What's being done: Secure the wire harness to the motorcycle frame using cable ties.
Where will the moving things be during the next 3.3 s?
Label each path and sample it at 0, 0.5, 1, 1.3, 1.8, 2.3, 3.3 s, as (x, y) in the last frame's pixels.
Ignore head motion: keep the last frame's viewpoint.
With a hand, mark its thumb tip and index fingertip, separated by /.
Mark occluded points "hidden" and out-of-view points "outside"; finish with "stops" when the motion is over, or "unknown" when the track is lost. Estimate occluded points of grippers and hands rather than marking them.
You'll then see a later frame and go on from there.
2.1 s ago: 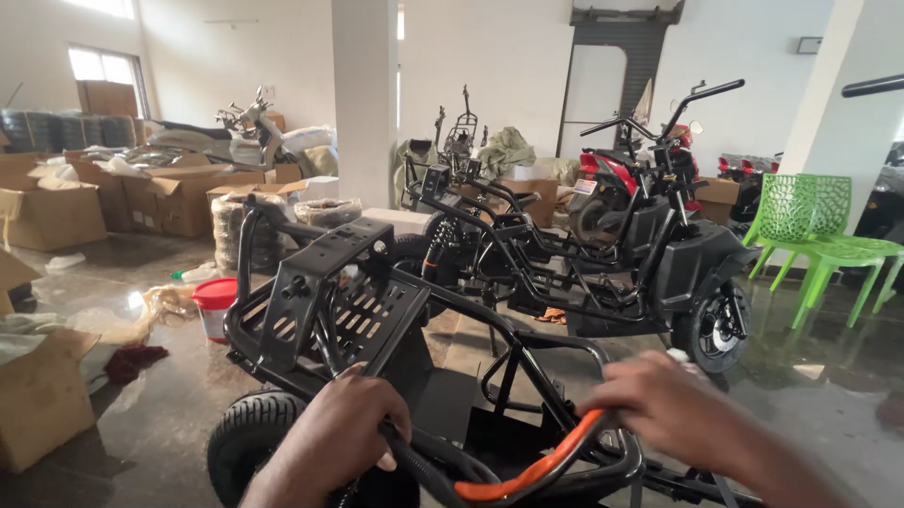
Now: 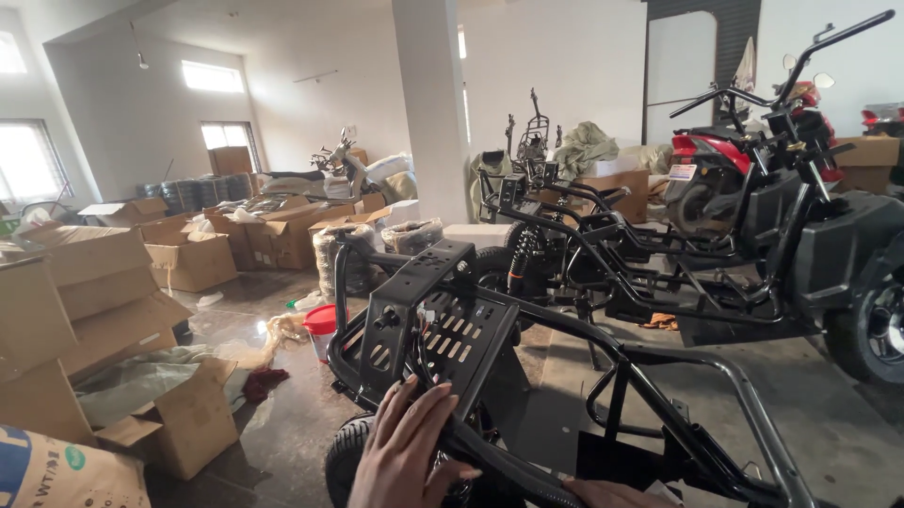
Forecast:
black sleeved wire harness: (487, 459) (484, 462) (505, 477) (523, 481) (565, 489) (540, 500) (538, 500)
left hand: (478, 465)/(450, 400) (493, 484)/(452, 411) (525, 467)/(482, 445) (521, 463)/(496, 445) (528, 466)/(536, 440) (515, 462)/(498, 451) (511, 470)/(482, 466)

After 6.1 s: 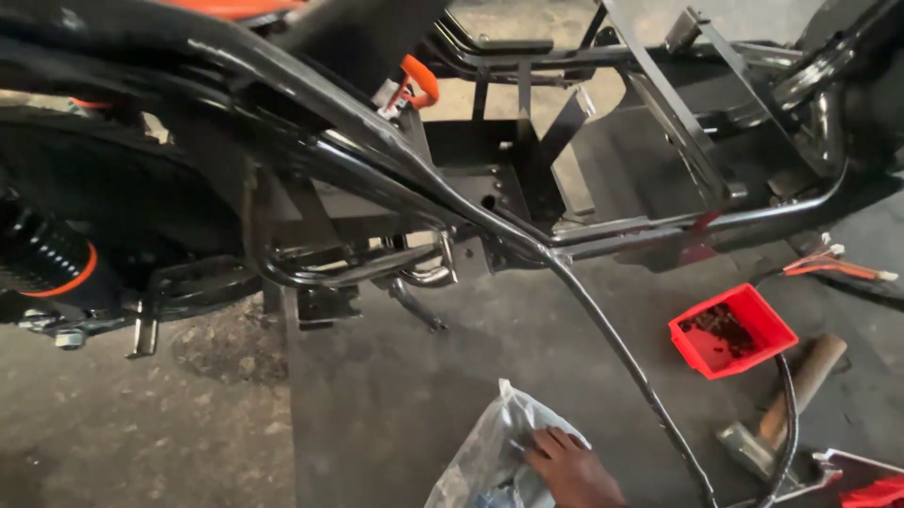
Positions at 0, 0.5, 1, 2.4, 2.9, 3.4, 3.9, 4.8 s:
black sleeved wire harness: hidden (118, 71) outside outside outside outside outside outside
black cable tie: hidden hidden outside hidden hidden (57, 203) (14, 93) outside
right hand: (545, 476)/(527, 453) (688, 248)/(673, 245) outside outside outside outside outside/(12, 19) outside

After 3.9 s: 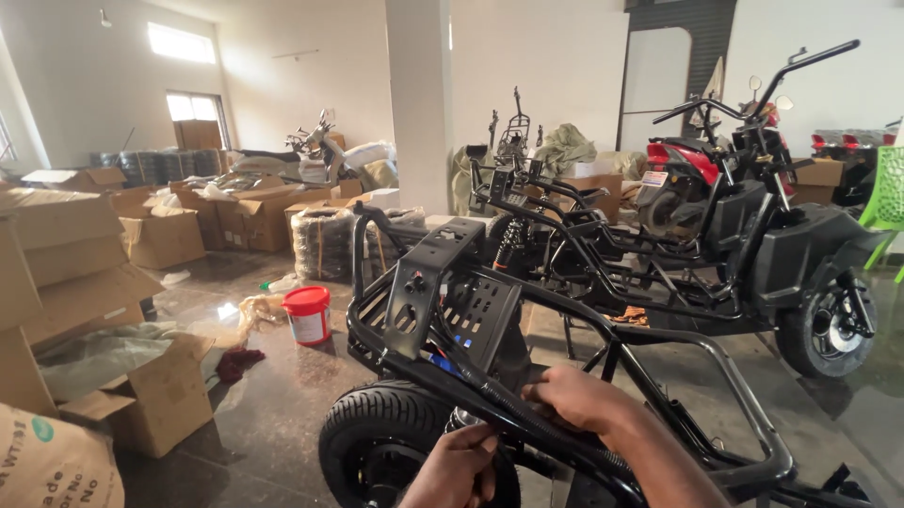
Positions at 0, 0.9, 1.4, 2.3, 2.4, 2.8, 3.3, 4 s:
black sleeved wire harness: (506, 391) (478, 379) (493, 393) (488, 395) (489, 396) (488, 398) (483, 394) (474, 384)
black cable tie: (497, 429) (473, 387) (480, 371) (474, 362) (476, 364) (471, 363) (463, 362) (464, 364)
left hand: (491, 441)/(507, 434) (468, 410)/(469, 400) (474, 383)/(480, 375) (471, 375)/(475, 367) (474, 375)/(477, 368) (477, 377)/(471, 375) (466, 381)/(463, 375) (449, 346)/(439, 366)
right hand: (530, 392)/(521, 412) (483, 383)/(481, 376) (486, 371)/(485, 371) (487, 370)/(475, 350) (487, 372)/(476, 351) (486, 374)/(472, 351) (474, 383)/(464, 364) (480, 387)/(479, 375)

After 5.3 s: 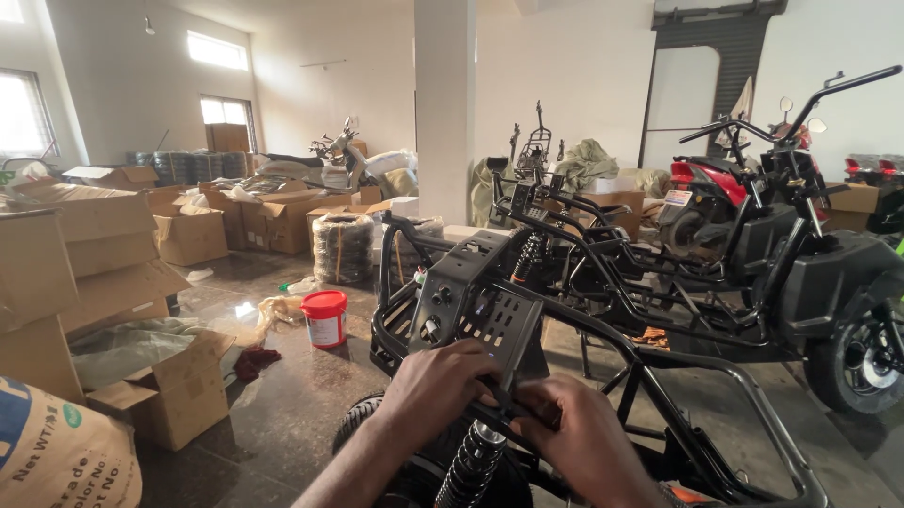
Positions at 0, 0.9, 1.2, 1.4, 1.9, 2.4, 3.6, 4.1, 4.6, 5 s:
black sleeved wire harness: (508, 404) (520, 407) (527, 408) (528, 406) (530, 402) (536, 405) (530, 405) (542, 401) (551, 404) (532, 407)
black cable tie: (501, 397) (518, 392) (516, 390) (517, 392) (518, 382) (519, 391) (519, 398) (532, 393) (540, 394) (524, 404)
left hand: (475, 390)/(496, 375) (518, 392)/(520, 384) (519, 394)/(515, 389) (521, 379)/(522, 386) (516, 342)/(523, 356) (520, 356)/(525, 376) (506, 403)/(503, 396) (519, 393)/(514, 393) (531, 393)/(521, 400) (514, 426)/(516, 395)
right hand: (519, 435)/(511, 407) (529, 429)/(522, 394) (531, 429)/(522, 390) (527, 429)/(522, 398) (527, 431)/(520, 400) (532, 428)/(520, 399) (540, 424)/(536, 388) (545, 422)/(540, 382) (551, 423)/(545, 384) (540, 431)/(545, 419)

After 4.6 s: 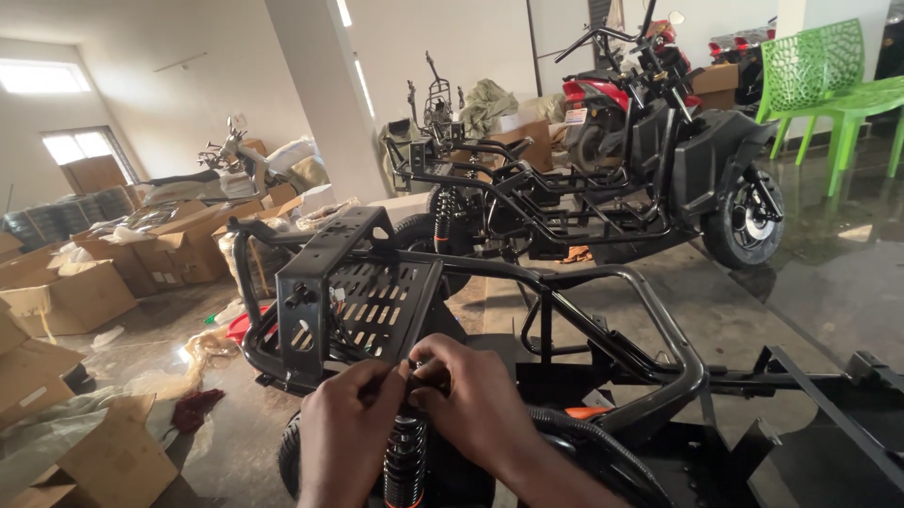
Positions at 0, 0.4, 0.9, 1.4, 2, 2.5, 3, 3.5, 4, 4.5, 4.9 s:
black sleeved wire harness: (421, 381) (411, 388) (404, 388) (408, 390) (407, 390) (403, 388) (412, 384) (410, 387) (400, 387) (400, 387) (391, 397)
black cable tie: (410, 374) (400, 388) (399, 394) (398, 399) (403, 392) (396, 393) (398, 388) (394, 392) (397, 395) (396, 398) (388, 385)
left hand: (400, 377)/(396, 386) (399, 413)/(395, 380) (391, 411)/(398, 378) (391, 431)/(363, 420) (395, 405)/(424, 407) (392, 409)/(418, 411) (378, 405)/(396, 374) (387, 394)/(399, 382) (367, 389)/(393, 377) (377, 393)/(393, 378) (389, 425)/(400, 382)
right hand: (424, 400)/(411, 363) (417, 411)/(424, 396) (409, 411)/(421, 397) (406, 410)/(407, 393) (398, 406)/(413, 401) (394, 407)/(412, 401) (413, 405)/(430, 398) (413, 411)/(422, 401) (413, 404)/(428, 407) (409, 404)/(420, 404) (404, 402)/(405, 394)

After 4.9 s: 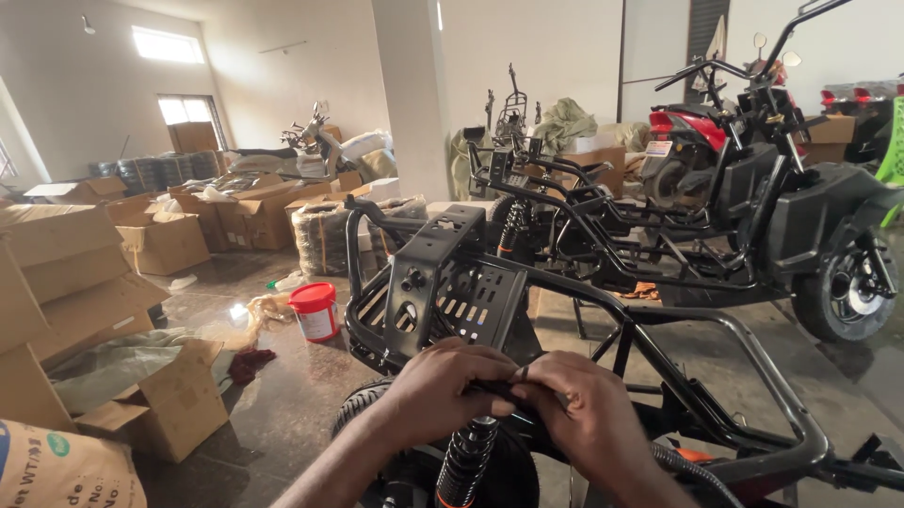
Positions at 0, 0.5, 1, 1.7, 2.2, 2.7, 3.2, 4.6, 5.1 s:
black sleeved wire harness: (506, 391) (518, 402) (519, 412) (502, 404) (503, 406) (510, 398) (515, 384) (558, 399) (556, 390)
black cable tie: (518, 378) (500, 405) (493, 426) hidden hidden (489, 416) (516, 405) (519, 393) (519, 393)
left hand: (501, 417)/(513, 378) (488, 395)/(513, 380) (510, 406)/(507, 384) (491, 394)/(496, 383) (497, 395)/(497, 379) (457, 426)/(480, 386) (517, 419)/(531, 433) (672, 457)/(669, 427) (705, 490)/(627, 442)
right hand: (519, 398)/(521, 390) (503, 446)/(491, 423) (505, 466)/(488, 449) (522, 422)/(510, 422) (542, 442)/(525, 431) (550, 435)/(536, 375) (521, 400)/(534, 422) (682, 473)/(672, 401) unknown

